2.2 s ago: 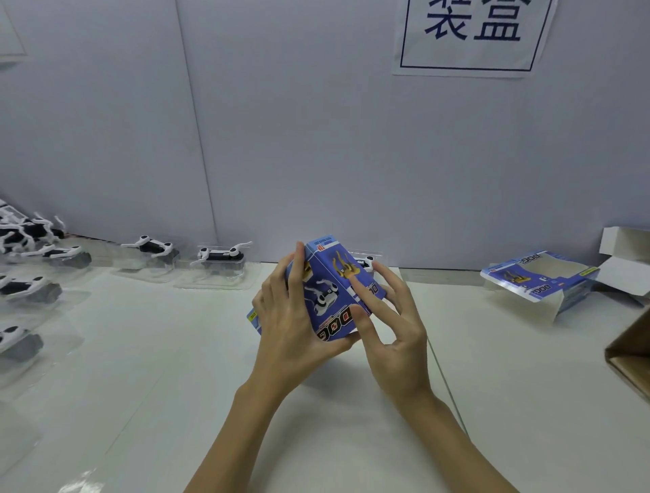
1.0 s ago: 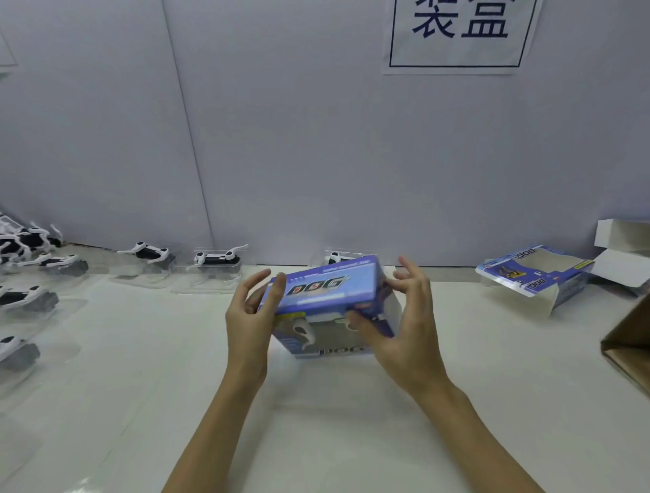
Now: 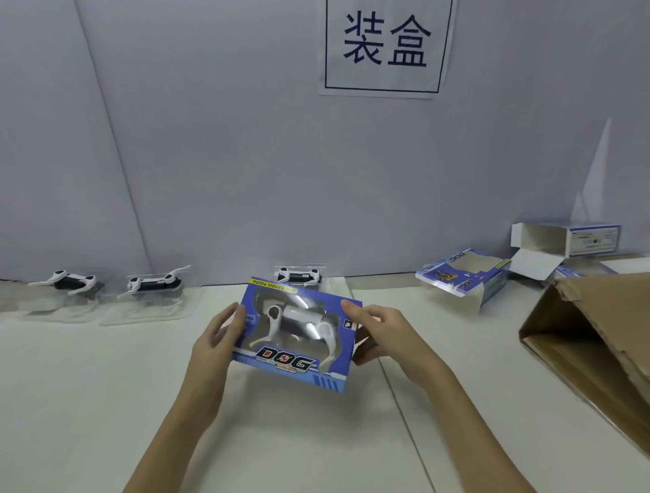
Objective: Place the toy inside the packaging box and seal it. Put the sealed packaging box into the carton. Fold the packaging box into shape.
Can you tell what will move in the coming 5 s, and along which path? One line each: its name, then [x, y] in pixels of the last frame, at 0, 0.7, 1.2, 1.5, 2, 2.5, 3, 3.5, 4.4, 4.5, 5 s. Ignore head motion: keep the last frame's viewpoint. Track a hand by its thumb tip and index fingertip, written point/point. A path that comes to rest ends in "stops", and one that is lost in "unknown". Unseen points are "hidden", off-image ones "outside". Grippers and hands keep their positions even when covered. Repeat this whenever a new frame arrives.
blue DOG window box: [467, 278] [467, 278] [464, 274] [431, 279] [356, 292] [315, 308] [305, 328] [307, 343] [309, 355] stops
left hand: [245, 308]/[248, 306] [262, 328]/[271, 340] [293, 359]/[291, 360] [291, 359]/[292, 352] [316, 358]/[286, 294] [303, 342]/[271, 292] [309, 348]/[255, 288] [296, 333]/[264, 280] [296, 319]/[273, 285] [300, 327]/[276, 296] [287, 322]/[255, 289]
right hand: [344, 303]/[347, 327] [387, 301]/[376, 302] [434, 302]/[441, 290] [423, 298]/[418, 278] [405, 282]/[391, 261] [364, 280]/[384, 239] [327, 303]/[339, 263] [327, 307]/[333, 265] [340, 300]/[347, 273] [345, 301]/[340, 285] [339, 300]/[351, 276]

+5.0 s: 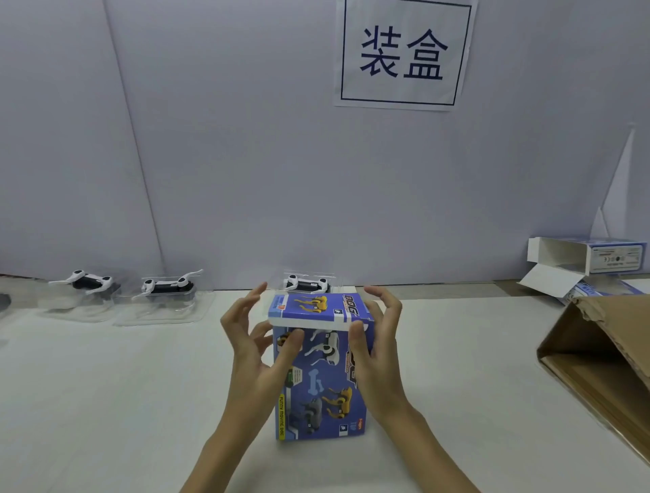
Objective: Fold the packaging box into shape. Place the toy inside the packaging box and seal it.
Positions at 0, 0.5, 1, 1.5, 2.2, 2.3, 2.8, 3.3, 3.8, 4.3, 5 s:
blue DOG window box: [321, 366] [315, 365] [319, 364] [306, 319] [266, 331] [254, 329] [216, 330] [202, 329] [234, 326] [262, 326] [264, 327]
white and black robot dog in clear tray: [307, 286] [307, 286] [307, 286] [307, 286] [307, 286] [307, 286] [301, 292] [325, 320] [332, 360] [341, 375] [343, 366]
left hand: [299, 331]/[267, 296] [290, 325]/[280, 287] [298, 328]/[282, 293] [313, 342]/[297, 319] [299, 379]/[306, 368] [293, 375]/[296, 377] [265, 387]/[270, 366] [241, 357]/[253, 330] [263, 362]/[278, 338] [277, 370]/[299, 351] [304, 382]/[313, 356]
right hand: [351, 311]/[364, 287] [353, 315]/[344, 297] [349, 309]/[364, 281] [351, 311]/[344, 294] [347, 334]/[327, 328] [320, 319]/[300, 318] [324, 310]/[315, 301] [338, 333]/[337, 332] [351, 349]/[349, 309] [344, 358]/[352, 338] [349, 337]/[362, 320]

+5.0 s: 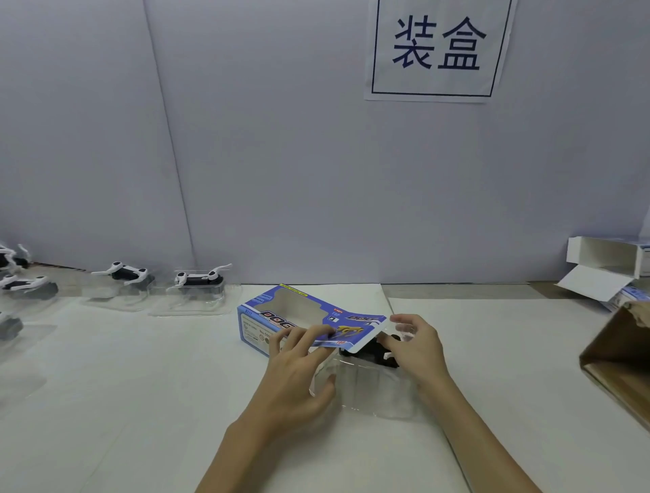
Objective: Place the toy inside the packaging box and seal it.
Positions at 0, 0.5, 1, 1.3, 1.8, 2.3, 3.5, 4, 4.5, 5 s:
blue DOG window box: [295, 321] [293, 321] [294, 322] [293, 323] [292, 322] [289, 322] [290, 325] [301, 334] [319, 327] [325, 346]
white and black robot dog in clear tray: [372, 364] [369, 361] [367, 362] [367, 363] [364, 360] [364, 359] [358, 360] [330, 338] [324, 328] [318, 304]
left hand: [334, 378]/[343, 352] [330, 373]/[341, 348] [325, 388]/[339, 348] [317, 390]/[340, 345] [321, 384]/[337, 341] [330, 389]/[336, 331] [324, 385]/[342, 335] [371, 383]/[362, 337] [340, 336]/[323, 286] [318, 316]/[272, 283]
right hand: [378, 335]/[391, 318] [388, 338]/[386, 319] [387, 336]/[386, 321] [387, 330]/[386, 321] [386, 331]/[384, 322] [369, 346]/[380, 323] [367, 335]/[381, 319] [362, 328]/[354, 321] [351, 314]/[359, 325] [365, 298]/[366, 272]

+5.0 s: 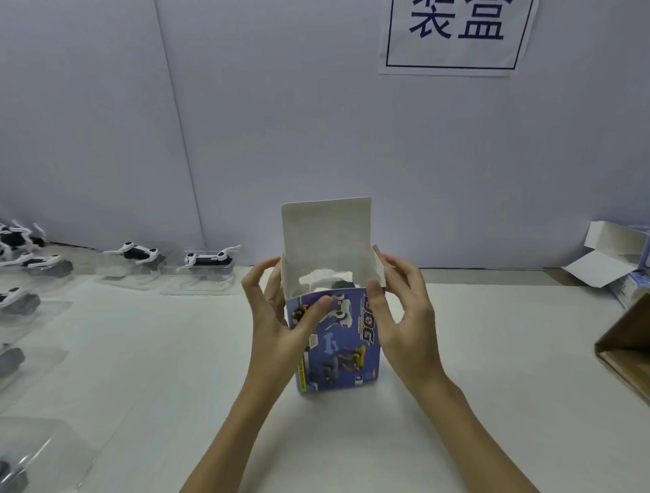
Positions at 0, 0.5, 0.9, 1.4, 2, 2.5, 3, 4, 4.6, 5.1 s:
blue DOG window box: [333, 325] [339, 331] [340, 333] [340, 287] [322, 315] [320, 315] [320, 315] [314, 307] [315, 305] [303, 303]
left hand: [327, 295]/[281, 261] [325, 289]/[315, 282] [322, 284]/[299, 256] [340, 306]/[301, 260] [355, 351]/[328, 273] [370, 352]/[335, 274] [368, 351]/[338, 276] [367, 334]/[324, 270] [363, 326]/[322, 266] [358, 327]/[337, 266]
right hand: [375, 278]/[377, 252] [381, 274]/[363, 271] [387, 274]/[376, 253] [373, 282]/[385, 275] [372, 280]/[378, 266] [370, 288]/[371, 253] [373, 285]/[368, 253] [372, 286]/[361, 255] [371, 284]/[361, 257] [361, 287]/[353, 257]

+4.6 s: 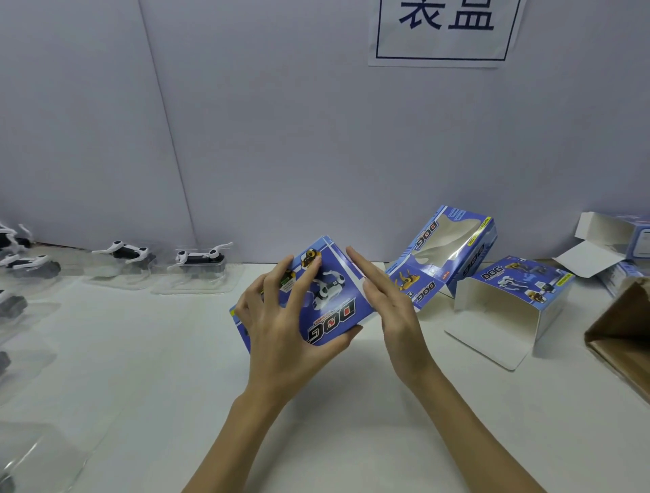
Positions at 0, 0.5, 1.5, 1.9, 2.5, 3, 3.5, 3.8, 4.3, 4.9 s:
blue DOG window box: [307, 301] [294, 300] [279, 309] [291, 295] [307, 303] [308, 305] [345, 308] [325, 292] [341, 302] [335, 299]
left hand: [355, 321]/[313, 261] [350, 322]/[328, 261] [346, 314]/[310, 278] [337, 317]/[286, 249] [359, 332]/[316, 261] [359, 331]/[317, 260] [345, 342]/[318, 284] [296, 289]/[277, 283] [322, 305]/[301, 271] [309, 296]/[302, 277]
right hand: [363, 279]/[353, 252] [352, 282]/[344, 252] [321, 304]/[316, 260] [333, 300]/[347, 266] [344, 290]/[353, 249] [346, 291]/[347, 248] [383, 278]/[375, 250] [359, 290]/[374, 251] [381, 279]/[378, 287] [374, 279]/[378, 280]

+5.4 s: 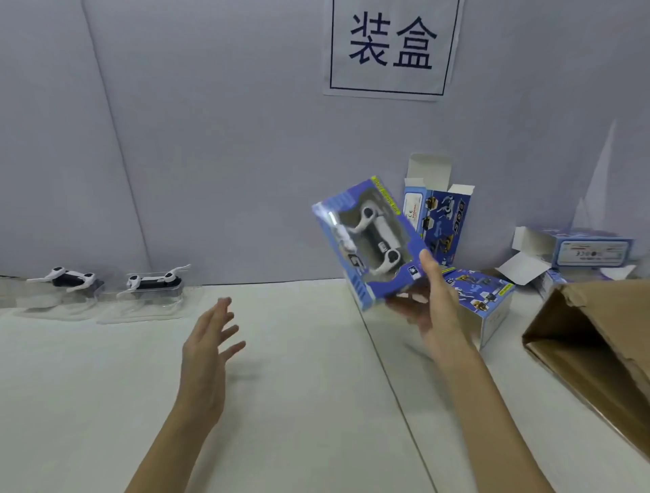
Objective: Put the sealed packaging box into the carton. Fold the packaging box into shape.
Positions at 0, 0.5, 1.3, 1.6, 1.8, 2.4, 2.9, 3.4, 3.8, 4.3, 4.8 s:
blue DOG window box: [473, 308] [473, 308] [462, 303] [405, 283] [320, 335] [285, 331] [280, 335] [297, 336] [300, 326] [304, 348] [298, 355]
left hand: [220, 305]/[231, 300] [248, 321]/[263, 334] [281, 366]/[278, 356] [285, 366]/[280, 341] [300, 357]/[269, 296] [272, 318]/[252, 298] [263, 308]/[243, 283] [286, 320]/[268, 282] [301, 336]/[280, 287] [286, 321]/[262, 276] [285, 323]/[268, 306]
right hand: [419, 253]/[401, 272] [376, 303]/[367, 311] [430, 338]/[446, 319] [418, 295]/[419, 267] [386, 281]/[374, 257] [362, 273]/[325, 276] [300, 312]/[319, 260] [312, 298]/[326, 268] [288, 315]/[325, 271] [342, 295]/[342, 263] [332, 289]/[349, 271]

